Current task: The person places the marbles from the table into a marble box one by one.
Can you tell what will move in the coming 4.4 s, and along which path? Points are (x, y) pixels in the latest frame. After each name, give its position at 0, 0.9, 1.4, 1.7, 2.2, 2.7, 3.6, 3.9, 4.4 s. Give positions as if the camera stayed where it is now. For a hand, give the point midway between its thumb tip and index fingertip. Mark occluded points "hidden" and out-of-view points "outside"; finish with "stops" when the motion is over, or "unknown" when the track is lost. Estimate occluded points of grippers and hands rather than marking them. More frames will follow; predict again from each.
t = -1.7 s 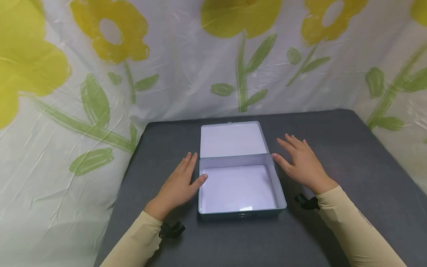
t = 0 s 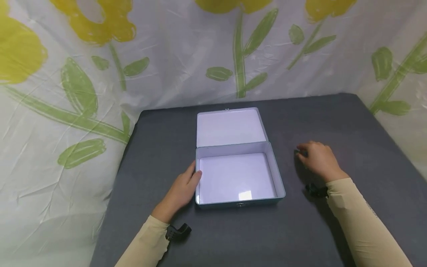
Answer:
green glass marble: hidden hidden (280, 136) (263, 132) (230, 137) (216, 153) (218, 160) stops
right hand: (292, 152) (291, 148) (276, 137) (260, 134) (226, 140) (211, 156) (213, 162) stops

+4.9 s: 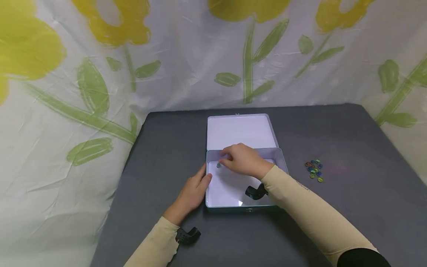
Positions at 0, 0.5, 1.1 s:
right hand: (216, 160) (226, 157) (259, 150)

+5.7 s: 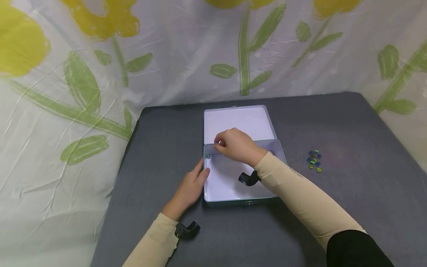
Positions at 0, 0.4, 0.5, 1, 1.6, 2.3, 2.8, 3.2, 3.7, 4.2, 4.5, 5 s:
red glass marble: (216, 145) (214, 152) (214, 154) (216, 157) (218, 159) stops
right hand: (211, 146) (210, 153) (211, 156) (213, 159) (214, 161) (213, 159) (215, 150) (237, 137) (262, 136) (291, 143) (301, 152) (302, 157)

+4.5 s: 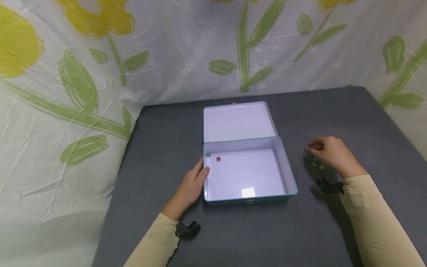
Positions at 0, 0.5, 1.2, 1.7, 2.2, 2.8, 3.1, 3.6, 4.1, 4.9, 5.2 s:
blue glass marble: hidden hidden (306, 154) (296, 143) (283, 134) (259, 129) (242, 132) (223, 140) (221, 153) (225, 158) (225, 158)
right hand: (303, 149) (304, 154) (301, 153) (290, 144) (279, 136) (256, 131) (240, 133) (220, 142) (218, 155) (221, 161) (221, 161)

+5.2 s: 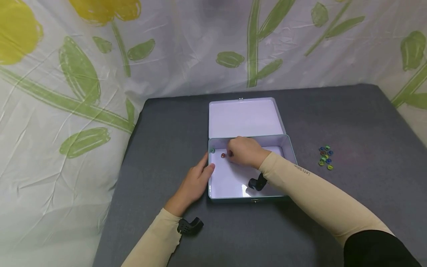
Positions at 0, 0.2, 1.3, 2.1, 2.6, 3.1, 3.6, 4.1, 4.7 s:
yellow-green glass marble: (330, 168) (330, 168) (330, 168) (330, 168) (330, 168) (330, 168) (330, 167) (330, 166) (323, 152)
right hand: (226, 158) (226, 158) (247, 141) (289, 138) (311, 148) (322, 160) (326, 167) (327, 167) (318, 153)

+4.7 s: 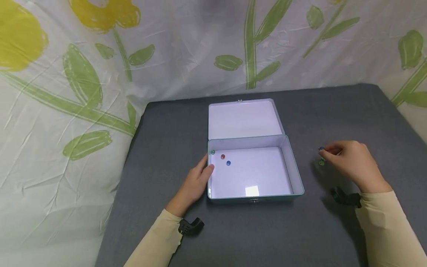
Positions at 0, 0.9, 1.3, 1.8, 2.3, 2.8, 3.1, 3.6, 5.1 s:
yellow-green glass marble: (322, 152) (284, 127) (258, 124) (236, 135) (230, 152) (232, 158) stops
right hand: (317, 153) (279, 131) (255, 127) (232, 137) (227, 155) (228, 159) (227, 161) (228, 158) (299, 131)

